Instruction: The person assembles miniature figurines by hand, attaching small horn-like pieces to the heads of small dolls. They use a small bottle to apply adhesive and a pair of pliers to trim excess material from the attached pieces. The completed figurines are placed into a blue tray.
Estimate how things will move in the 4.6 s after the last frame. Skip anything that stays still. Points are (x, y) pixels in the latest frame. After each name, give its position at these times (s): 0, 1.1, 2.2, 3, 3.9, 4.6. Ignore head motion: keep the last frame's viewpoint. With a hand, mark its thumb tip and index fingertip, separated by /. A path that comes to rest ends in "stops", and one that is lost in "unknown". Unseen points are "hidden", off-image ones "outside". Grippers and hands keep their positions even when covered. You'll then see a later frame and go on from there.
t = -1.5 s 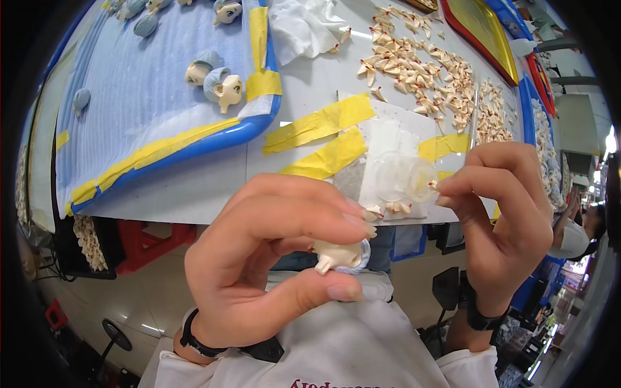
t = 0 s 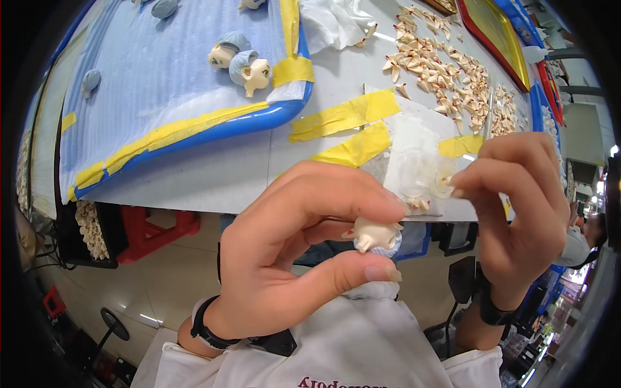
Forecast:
blue-haired doll head: (376, 238) (401, 247) (460, 278) (560, 185) hidden hidden
blue-haired doll head: (249, 71) (249, 71) (249, 71) (214, 86) (249, 228) (302, 241)
small pointed cream ear piece: (449, 181) (482, 188) hidden hidden hidden hidden
small pointed cream ear piece: hidden hidden hidden hidden (528, 169) (520, 191)
left hand: (384, 281)/(372, 207) (425, 303)/(390, 203) (433, 303)/(444, 259) (185, 100)/(198, 67) (300, 296)/(230, 211) (333, 293)/(301, 218)
right hand: (472, 188)/(482, 179) (483, 200)/(494, 192) (434, 318)/(470, 217) (555, 192)/(561, 178) (538, 177)/(536, 166) (524, 197)/(534, 186)

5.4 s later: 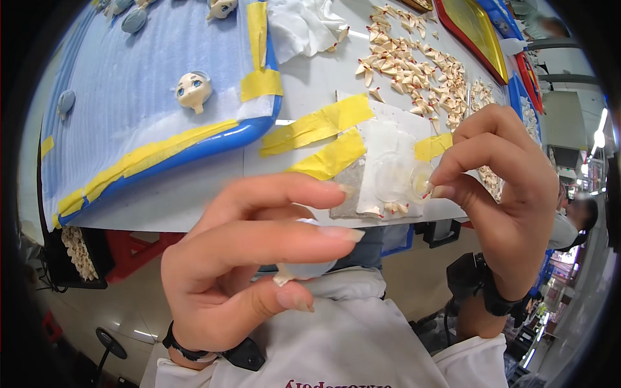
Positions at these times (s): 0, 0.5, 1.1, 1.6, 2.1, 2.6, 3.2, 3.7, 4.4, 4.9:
blue-haired doll head: (304, 257) (323, 275) (311, 241) (329, 263) (365, 281) (353, 256) (303, 234) (322, 258) (321, 271) (323, 269)
small pointed cream ear piece: (427, 189) (417, 179) (461, 227) (458, 258) (386, 299) (381, 269) (309, 247) (320, 260) (306, 269) (311, 266)
small pointed cream ear piece: hidden hidden hidden hidden hidden hidden (435, 139) (485, 183) (432, 178) (428, 187)
left hand: (337, 328)/(314, 246) (368, 341)/(323, 254) (331, 279)/(304, 178) (358, 322)/(316, 208) (362, 336)/(351, 252) (365, 327)/(326, 198) (349, 289)/(269, 178) (358, 308)/(282, 199) (345, 308)/(321, 246) (348, 305)/(328, 245)
right hand: (448, 190)/(459, 174) (443, 180)/(450, 166) (465, 239)/(483, 218) (450, 276)/(479, 248) (384, 283)/(420, 294) (506, 186)/(524, 165) (455, 131)/(456, 125) (491, 189)/(500, 179) (453, 177)/(467, 173) (443, 195)/(462, 189)

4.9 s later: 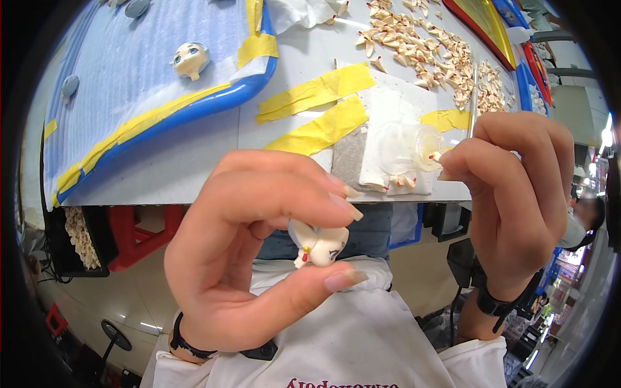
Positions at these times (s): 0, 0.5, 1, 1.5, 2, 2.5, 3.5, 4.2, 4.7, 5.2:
blue-haired doll head: (319, 241) (322, 239) (327, 236) (273, 223) (337, 244) (355, 241) (398, 271) (443, 253) (557, 172) hidden
blue-haired doll head: (190, 59) (190, 59) (190, 59) (190, 59) (190, 59) (190, 59) (190, 59) (190, 59) (190, 59) (205, 62)
small pointed cream ear piece: (305, 236) (307, 233) (313, 229) hidden hidden hidden (368, 267) hidden hidden hidden
small pointed cream ear piece: (436, 156) (438, 149) (441, 153) (441, 152) (439, 151) (461, 148) (412, 274) hidden hidden hidden
left hand: (347, 284)/(323, 209) (348, 281)/(323, 207) (355, 279)/(329, 203) (341, 275)/(312, 205) (382, 288)/(327, 188) (356, 263)/(336, 206) (424, 328)/(384, 223) (407, 295)/(420, 244) (96, 83)/(108, 38) (166, 92)/(190, 73)
right hand: (452, 166)/(472, 157) (458, 158)/(477, 149) (464, 153)/(480, 147) (463, 152)/(476, 145) (467, 153)/(476, 143) (470, 152)/(484, 149) (428, 259)/(443, 266) (441, 280)/(466, 205) (560, 173)/(560, 165) (506, 132)/(508, 125)

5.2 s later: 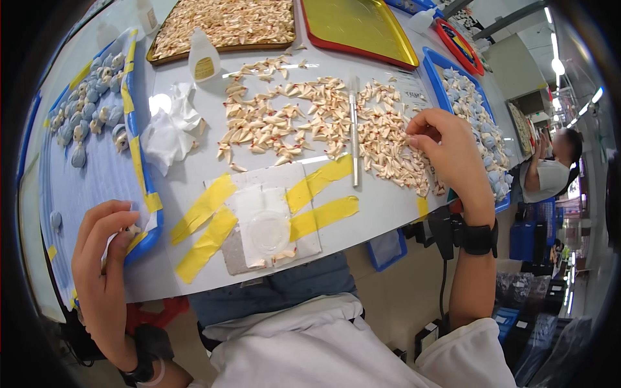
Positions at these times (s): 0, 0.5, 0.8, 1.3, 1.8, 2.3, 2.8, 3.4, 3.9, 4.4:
blue-haired doll head: (128, 229) (119, 240) (85, 247) (171, 317) (197, 311) (224, 304) (221, 305) (218, 298) (249, 312) (221, 304)
small pointed cream ear piece: hidden hidden hidden hidden (399, 167) (296, 227) (299, 230) (288, 243) (271, 318) (245, 305)
left hand: (120, 237)/(128, 220) (117, 245)/(116, 230) (87, 254)/(72, 230) (194, 350)/(170, 287) (230, 343)/(201, 281) (248, 336)/(224, 293) (243, 337)/(226, 295) (236, 319)/(220, 266) (277, 348)/(242, 300) (257, 344)/(216, 284)
right hand: (417, 142)/(417, 133) (430, 129)/(430, 124) (440, 125)/(437, 113) (454, 142)/(452, 125) (403, 174)/(409, 147) (318, 225)/(311, 214) (325, 220)/(313, 208) (311, 227)/(297, 217) (286, 294)/(281, 301) (302, 264)/(318, 240)

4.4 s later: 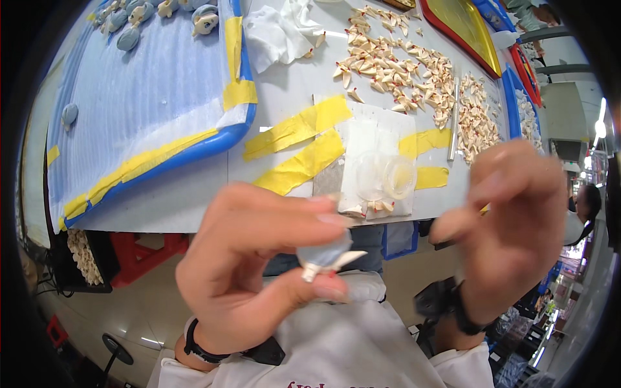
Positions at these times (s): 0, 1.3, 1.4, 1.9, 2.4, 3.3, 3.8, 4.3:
blue-haired doll head: (323, 251) (267, 244) (265, 241) (287, 255) (310, 263) (329, 251) (352, 267) (394, 280)
small pointed cream ear piece: (348, 258) (273, 250) (267, 245) (270, 255) (282, 258) (298, 251) (326, 273) hidden
small pointed cream ear piece: hidden (468, 113) (471, 125) (479, 169) (408, 181) (416, 182) (372, 267) hidden
left hand: (349, 311)/(309, 224) (300, 287)/(259, 202) (295, 287)/(256, 199) (326, 306)/(278, 190) (342, 316)/(304, 252) (369, 294)/(312, 200) (371, 326)/(335, 237) (379, 292)/(389, 256)
right hand: (442, 215)/(478, 191) (473, 116)/(470, 104) (481, 127)/(477, 114) (481, 175)/(490, 166) (430, 184)/(440, 174) (421, 194)/(439, 185) (393, 261)/(393, 262) (380, 326)/(396, 221)

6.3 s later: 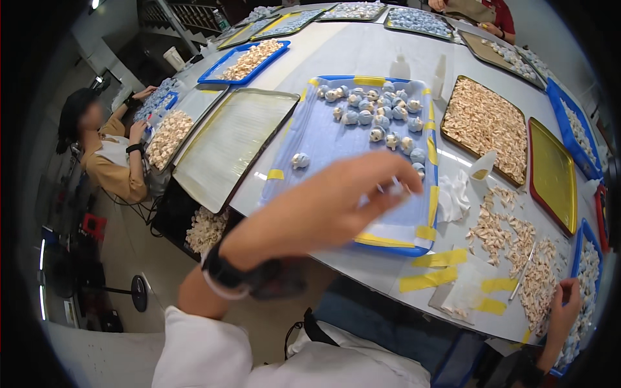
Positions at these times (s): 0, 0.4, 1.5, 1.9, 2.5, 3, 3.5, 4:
blue-haired doll head: (396, 190) (421, 301) (420, 312) (428, 305) (432, 307) (444, 328) (448, 328) (427, 321)
small pointed cream ear piece: hidden hidden (491, 298) (476, 299) (470, 297) (454, 341) (445, 333) (436, 325)
left hand: (395, 213)/(406, 191) (419, 315)/(436, 292) (418, 338)/(422, 299) (436, 320)/(436, 285) (432, 326)/(437, 288) (434, 346)/(448, 310) (439, 347)/(448, 326) (425, 346)/(434, 305)
right hand: (561, 287)/(562, 287) (565, 290)/(566, 285) (497, 301)/(502, 292) (489, 298)/(491, 290) (487, 297)/(489, 290) (441, 347)/(463, 337) (447, 337)/(459, 339) (518, 268)/(519, 255)

